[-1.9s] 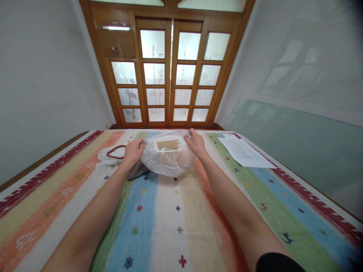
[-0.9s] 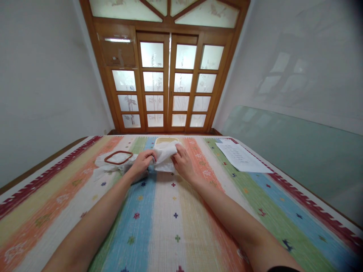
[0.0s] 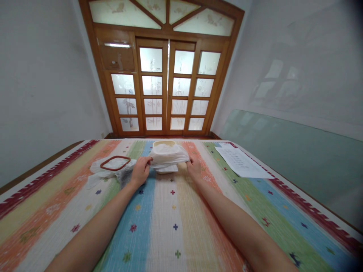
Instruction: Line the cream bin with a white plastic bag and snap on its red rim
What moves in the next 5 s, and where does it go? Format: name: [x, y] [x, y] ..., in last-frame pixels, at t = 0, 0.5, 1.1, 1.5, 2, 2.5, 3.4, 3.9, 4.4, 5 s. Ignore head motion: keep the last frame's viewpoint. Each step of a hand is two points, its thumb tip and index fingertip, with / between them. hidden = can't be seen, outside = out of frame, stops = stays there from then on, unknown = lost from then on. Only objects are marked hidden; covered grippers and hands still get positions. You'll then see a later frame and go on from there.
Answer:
left hand: [147, 167]/[153, 161] [146, 165]/[147, 157] [144, 164]/[147, 162] [141, 161]/[144, 157] [136, 158]/[138, 155] [135, 157]/[136, 152] [135, 155]/[137, 146] unknown
right hand: [188, 161]/[188, 164] [187, 160]/[188, 156] [190, 160]/[191, 159] [195, 160]/[193, 157] [194, 160]/[193, 154] [195, 157]/[192, 150] [194, 158]/[193, 154] [185, 167]/[183, 160] [176, 160]/[176, 157] [163, 168]/[164, 160]

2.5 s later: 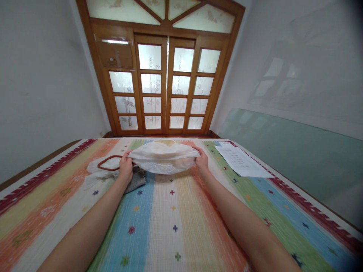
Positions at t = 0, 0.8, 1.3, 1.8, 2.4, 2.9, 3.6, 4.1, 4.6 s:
white plastic bag: [164, 157] [163, 157] [161, 157] [170, 157] [169, 159] [176, 155] [185, 148] [181, 133] [180, 136]
right hand: [195, 157]/[192, 149] [194, 157]/[193, 153] [185, 166]/[182, 159] [176, 160]/[175, 156] [162, 168]/[163, 160] unknown

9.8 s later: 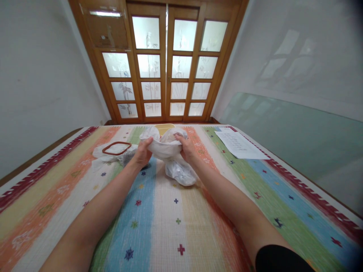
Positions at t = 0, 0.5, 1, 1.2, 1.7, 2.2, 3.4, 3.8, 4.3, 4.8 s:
white plastic bag: [173, 156] [175, 155] [176, 154] [176, 155] [176, 157] [177, 158] [174, 163] [176, 162] [174, 164] [175, 165]
left hand: [153, 137]/[158, 137] [156, 136]/[163, 136] [148, 134]/[151, 134] [149, 133]/[150, 137] [153, 136]/[152, 142] [151, 134]/[149, 142] [150, 134]/[154, 139] [165, 144]/[168, 147] [155, 133]/[158, 138] [166, 155]/[168, 140]
right hand: [175, 135]/[175, 134] [190, 126]/[184, 126] [195, 124]/[189, 122] [188, 130]/[177, 130] [184, 128]/[178, 131] [188, 127]/[177, 129] [168, 140]/[173, 148] [176, 132]/[176, 141] [173, 134]/[173, 144] [165, 142]/[165, 141]

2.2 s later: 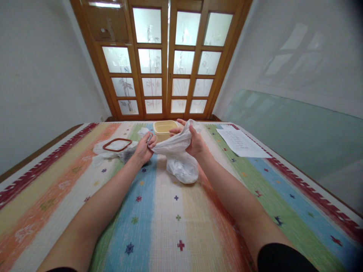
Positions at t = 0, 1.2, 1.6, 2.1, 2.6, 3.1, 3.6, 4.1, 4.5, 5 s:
white plastic bag: [178, 155] [175, 160] [177, 160] [175, 161] [176, 163] [177, 165] [175, 163] stops
left hand: [152, 131]/[150, 139] [151, 130]/[154, 136] [166, 141]/[169, 144] [156, 130]/[159, 135] [167, 152]/[169, 137] [170, 154]/[172, 151] [162, 137]/[165, 141] [161, 143]/[162, 140] [162, 136]/[161, 141] [160, 131]/[166, 135]
right hand: [189, 124]/[178, 126] [169, 136]/[174, 145] [178, 129]/[177, 138] [174, 131]/[174, 141] [166, 139]/[166, 138] [161, 146]/[159, 135] [166, 142]/[166, 140] [166, 139]/[169, 142] [165, 140]/[167, 142] [169, 138]/[168, 141]

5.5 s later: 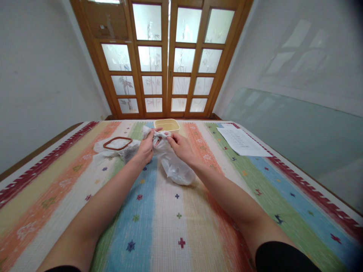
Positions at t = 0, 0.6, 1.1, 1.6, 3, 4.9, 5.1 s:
white plastic bag: [174, 162] [174, 162] [176, 164] [175, 164] [181, 161] [157, 160] [158, 160]
left hand: [155, 127]/[161, 129] [161, 128]/[166, 132] [161, 130]/[166, 135] [159, 131]/[162, 136] [175, 147]/[180, 148] unknown
right hand: [168, 137]/[172, 144] [167, 140]/[168, 134] [166, 144]/[165, 144] [166, 143]/[170, 144] [181, 130]/[181, 135] [162, 151]/[159, 147] [158, 157]/[159, 155]

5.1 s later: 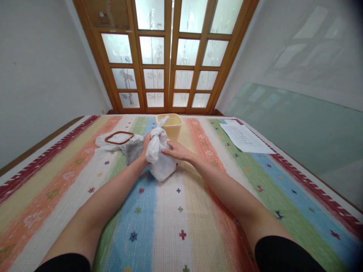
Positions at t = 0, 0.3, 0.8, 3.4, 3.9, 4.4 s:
white plastic bag: [160, 155] [160, 155] [160, 155] [166, 151] [183, 154] [183, 152]
left hand: [160, 135]/[157, 137] [160, 137]/[157, 138] [163, 136]/[159, 139] [171, 142]/[173, 138] [182, 167]/[191, 150] [176, 149]/[179, 142]
right hand: [160, 151]/[161, 150] [157, 160]/[157, 151] [159, 156]/[158, 152] [168, 147]/[166, 147] unknown

